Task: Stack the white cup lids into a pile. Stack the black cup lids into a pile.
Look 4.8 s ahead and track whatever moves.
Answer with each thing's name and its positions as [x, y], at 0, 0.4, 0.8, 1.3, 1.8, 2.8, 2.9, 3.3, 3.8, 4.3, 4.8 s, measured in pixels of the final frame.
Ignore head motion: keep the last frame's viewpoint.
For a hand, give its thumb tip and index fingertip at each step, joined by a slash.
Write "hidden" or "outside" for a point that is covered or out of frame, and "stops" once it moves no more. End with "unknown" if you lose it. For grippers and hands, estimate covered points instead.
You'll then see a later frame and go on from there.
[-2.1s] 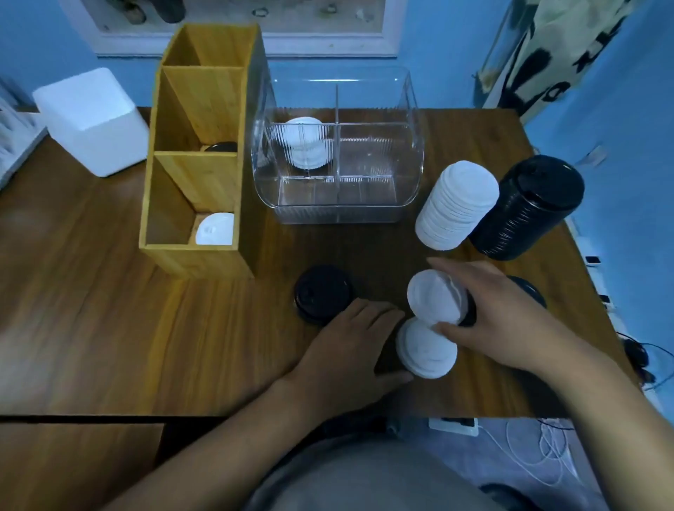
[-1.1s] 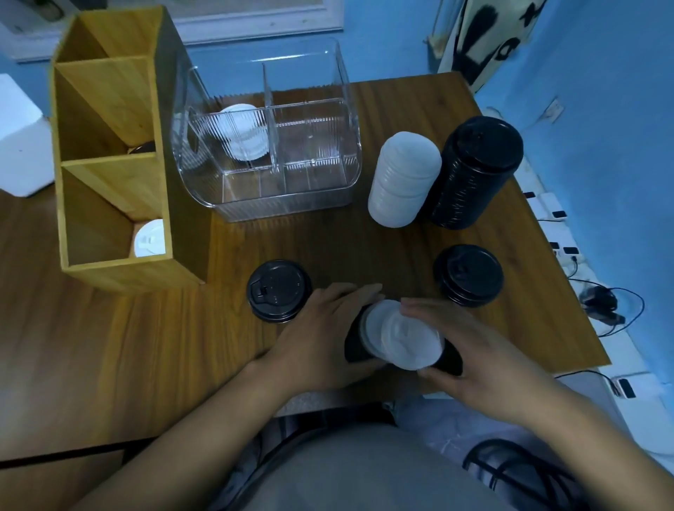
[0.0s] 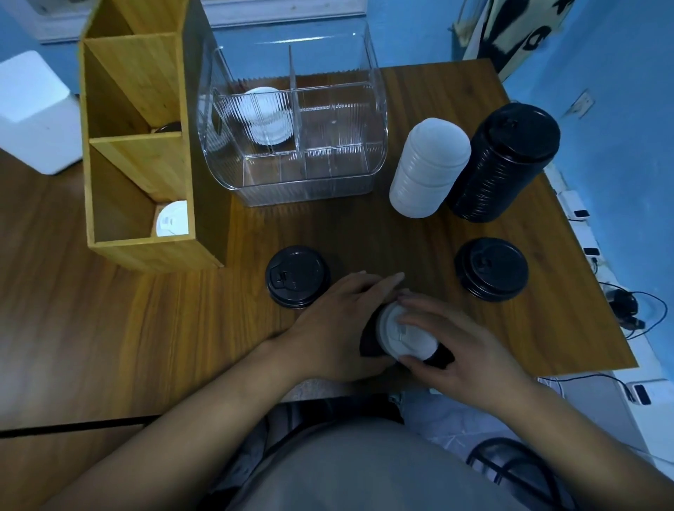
white cup lid: [408, 331] [405, 330] [429, 337] [481, 134] [436, 134] hidden hidden hidden hidden hidden hidden
black cup lid: [297, 276] [297, 276] [297, 276] [297, 276] [297, 276] [315, 268] [340, 272] [409, 278] [492, 262] [464, 277] hidden
short pile of black cup lids: [492, 269] [492, 269] [492, 269] [492, 269] [492, 269] [492, 269] [501, 274] [470, 272] [532, 268] [478, 271] [469, 277]
left hand: [399, 357]/[397, 271] [396, 359]/[398, 283] [400, 355]/[401, 270] [433, 234]/[397, 179] [432, 218]/[392, 176] [337, 293]/[319, 224] [359, 300]/[340, 227] [424, 314]/[408, 235] [510, 297]/[474, 225] [481, 310]/[441, 233] [477, 309]/[442, 245]
right hand: [402, 352]/[402, 313] [402, 353]/[392, 318] [421, 373]/[417, 322] [465, 178]/[454, 98] [431, 171]/[410, 122] [494, 288]/[479, 231] [487, 307]/[487, 242] [467, 302]/[469, 244] [530, 264]/[521, 238] [475, 302]/[462, 244] [467, 312]/[450, 260]

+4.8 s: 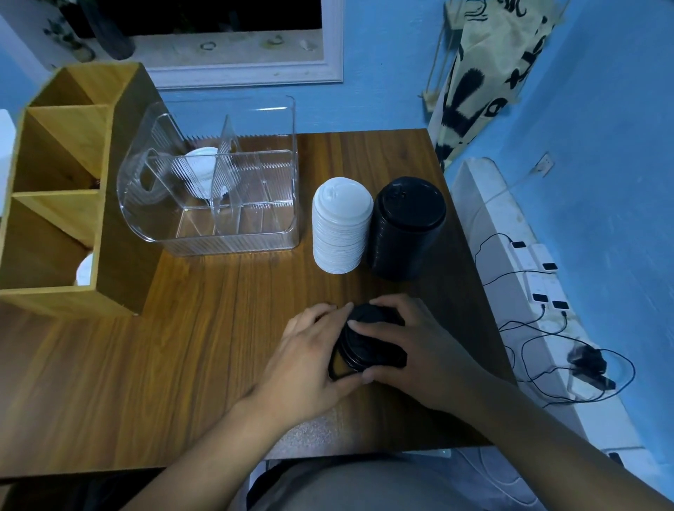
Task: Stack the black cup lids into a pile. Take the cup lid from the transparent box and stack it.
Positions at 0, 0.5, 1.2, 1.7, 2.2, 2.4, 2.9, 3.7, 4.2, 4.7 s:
short pile of black cup lids: [372, 337] [372, 337] [413, 314] stops
white cup lid: [206, 173] [206, 173] [206, 173] [206, 173] [206, 173] [206, 173] [194, 156] [167, 121] [194, 268] [204, 333]
left hand: [373, 371]/[349, 303] [372, 373]/[347, 302] [283, 338]/[264, 293] [187, 225]/[183, 187] [206, 156]/[201, 148] [201, 158]/[210, 157] [221, 168]/[217, 157] [158, 132]/[162, 117] [187, 286]/[193, 238] [200, 363]/[212, 305]
right hand: [362, 374]/[350, 319] [364, 361]/[352, 320] [321, 360]/[313, 342] [188, 226]/[183, 213] [208, 124]/[210, 133] [219, 123]/[217, 133] [225, 124]/[218, 132] [205, 128]/[207, 117] [185, 263]/[190, 242] [209, 355]/[216, 301]

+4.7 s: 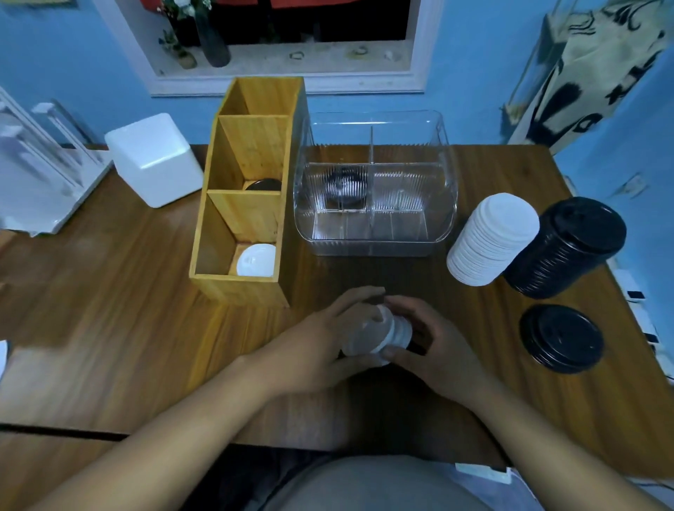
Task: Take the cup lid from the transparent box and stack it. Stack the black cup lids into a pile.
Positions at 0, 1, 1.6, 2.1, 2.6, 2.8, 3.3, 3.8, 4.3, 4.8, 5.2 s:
white cup lid: [369, 332] [339, 340] stops
white cup lid: [394, 333] [398, 346] [398, 346] [398, 346] [398, 346] [398, 346] [398, 346] [396, 345] [395, 344] [405, 343] [400, 341]
black cup lid: [347, 188] [347, 188] [347, 188] [346, 177] [357, 177] [397, 281] [445, 331] [453, 344] [466, 357] [486, 368] [597, 344]
left hand: [383, 360]/[386, 307] [355, 285]/[347, 238] [335, 202]/[317, 169] [332, 207]/[317, 177] [329, 244]/[325, 206] [346, 312]/[344, 270] [378, 379]/[365, 326] [408, 376]/[391, 321] [406, 375]/[390, 326] [429, 374]/[413, 313] [562, 378]/[538, 293]
right hand: [381, 353]/[384, 303] [366, 256]/[356, 230] [332, 162]/[332, 160] [346, 153]/[339, 153] [377, 172]/[373, 157] [419, 297]/[412, 273] [470, 369]/[472, 341] [451, 369]/[437, 315] [463, 386]/[453, 324] [478, 398]/[474, 327] [584, 374]/[593, 306]

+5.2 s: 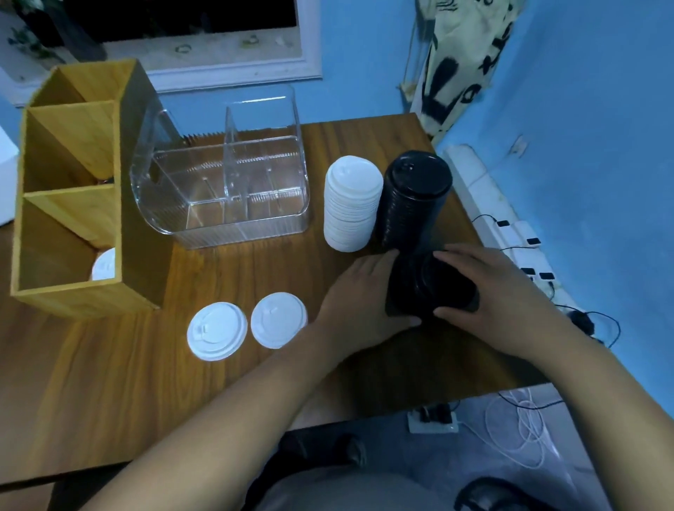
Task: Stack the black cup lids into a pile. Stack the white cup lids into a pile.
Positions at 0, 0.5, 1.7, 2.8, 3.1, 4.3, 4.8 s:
white cup lid: [217, 331] [217, 331] [217, 331] [234, 336] [270, 333] hidden hidden
white cup lid: [279, 320] [279, 320] [279, 320] [291, 319] [291, 318] [275, 333] [326, 303]
left hand: [422, 320]/[397, 247] [429, 320]/[403, 249] [367, 318]/[356, 257] [246, 362]/[219, 305] [289, 358]/[261, 295] [275, 359]/[261, 294] [299, 310]/[283, 255]
right hand: [434, 312]/[434, 248] [425, 312]/[421, 253] [399, 303]/[392, 263] [277, 354]/[272, 290] [286, 352]/[271, 298] [264, 354]/[257, 319] [316, 339]/[307, 283]

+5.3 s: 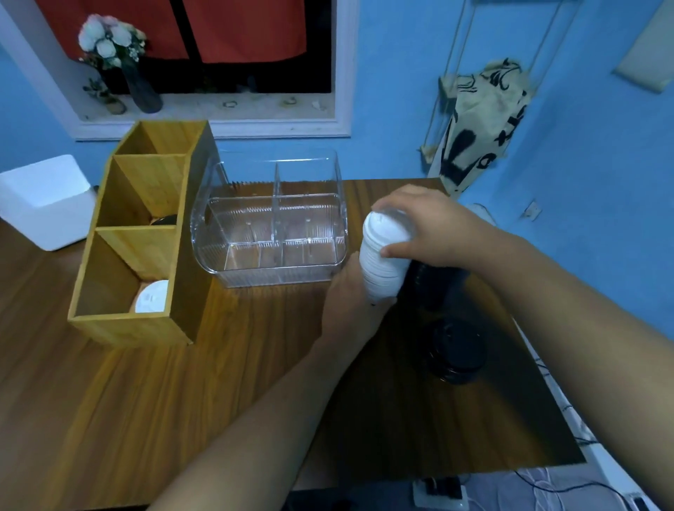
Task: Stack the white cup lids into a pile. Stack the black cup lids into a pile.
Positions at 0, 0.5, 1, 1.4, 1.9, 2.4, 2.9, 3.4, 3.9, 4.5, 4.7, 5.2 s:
short pile of black cup lids: [453, 350] [453, 350] [453, 350] [453, 350] [453, 350] [473, 346] [491, 342] [469, 230] [453, 230] hidden hidden hidden
tall stack of white cup lids: [384, 261] [381, 266] [341, 290] [271, 312] [278, 303] stops
tall stack of black cup lids: [438, 282] [438, 282] [438, 282] [438, 282] [438, 282] [438, 282] [438, 282] [451, 261] [445, 261] [433, 254] [420, 219] [156, 114]
white cup lid: [388, 230] [379, 242] hidden hidden hidden hidden hidden hidden hidden hidden hidden hidden
left hand: [396, 298]/[367, 258] [391, 305]/[364, 267] [349, 330]/[325, 289] [290, 356]/[257, 307] [320, 410]/[302, 365] [420, 339]/[396, 284] [445, 310]/[417, 255] [444, 311]/[420, 259] [449, 312]/[417, 257] [434, 317]/[405, 257] [430, 292]/[387, 231] [239, 219]/[167, 149]
right hand: [380, 254]/[374, 209] [375, 270]/[368, 229] [328, 295]/[322, 245] [250, 316]/[246, 262] [410, 358]/[405, 316] [449, 374]/[461, 315] [466, 365]/[480, 318] [446, 260]/[455, 210] [444, 245]/[444, 216] [423, 263]/[430, 205] [406, 227]/[413, 155] [127, 106]/outside

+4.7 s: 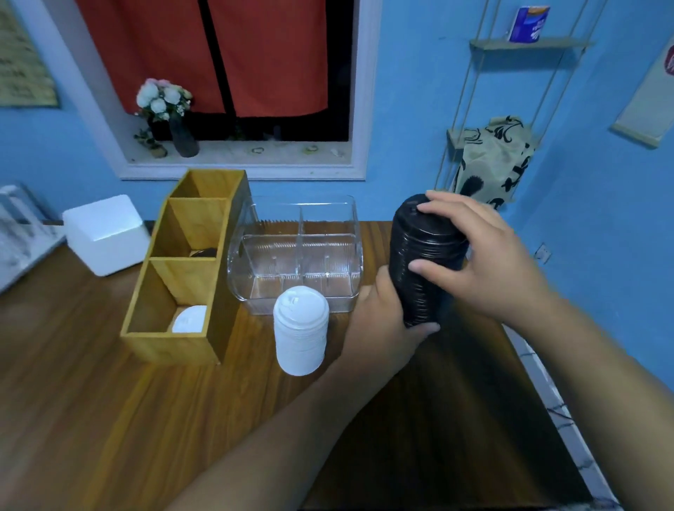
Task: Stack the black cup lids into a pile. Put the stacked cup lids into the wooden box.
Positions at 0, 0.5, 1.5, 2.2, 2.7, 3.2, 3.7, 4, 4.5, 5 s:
tall stack of white cup lids: [300, 330] [300, 330] [300, 330] [300, 330] [300, 330] [300, 329] [279, 317] [176, 266] [178, 277] [180, 291]
tall stack of black cup lids: [425, 259] [242, 181] [178, 195] [185, 213] [168, 210] stops
left hand: [437, 324]/[398, 269] [276, 255]/[224, 199] [209, 243]/[145, 192] [204, 240]/[162, 211] [186, 277]/[156, 235] [302, 374]/[273, 318] [296, 357]/[263, 313] [206, 309]/[151, 259] [207, 307]/[129, 250] [191, 312]/[149, 270]
right hand: [414, 266]/[419, 208] [212, 174]/[213, 103] [161, 185]/[157, 156] [172, 215]/[173, 189] [183, 214]/[179, 181] [285, 344]/[286, 298] [255, 332]/[259, 285] [163, 282]/[157, 233] [167, 297]/[158, 255] [179, 314]/[167, 277]

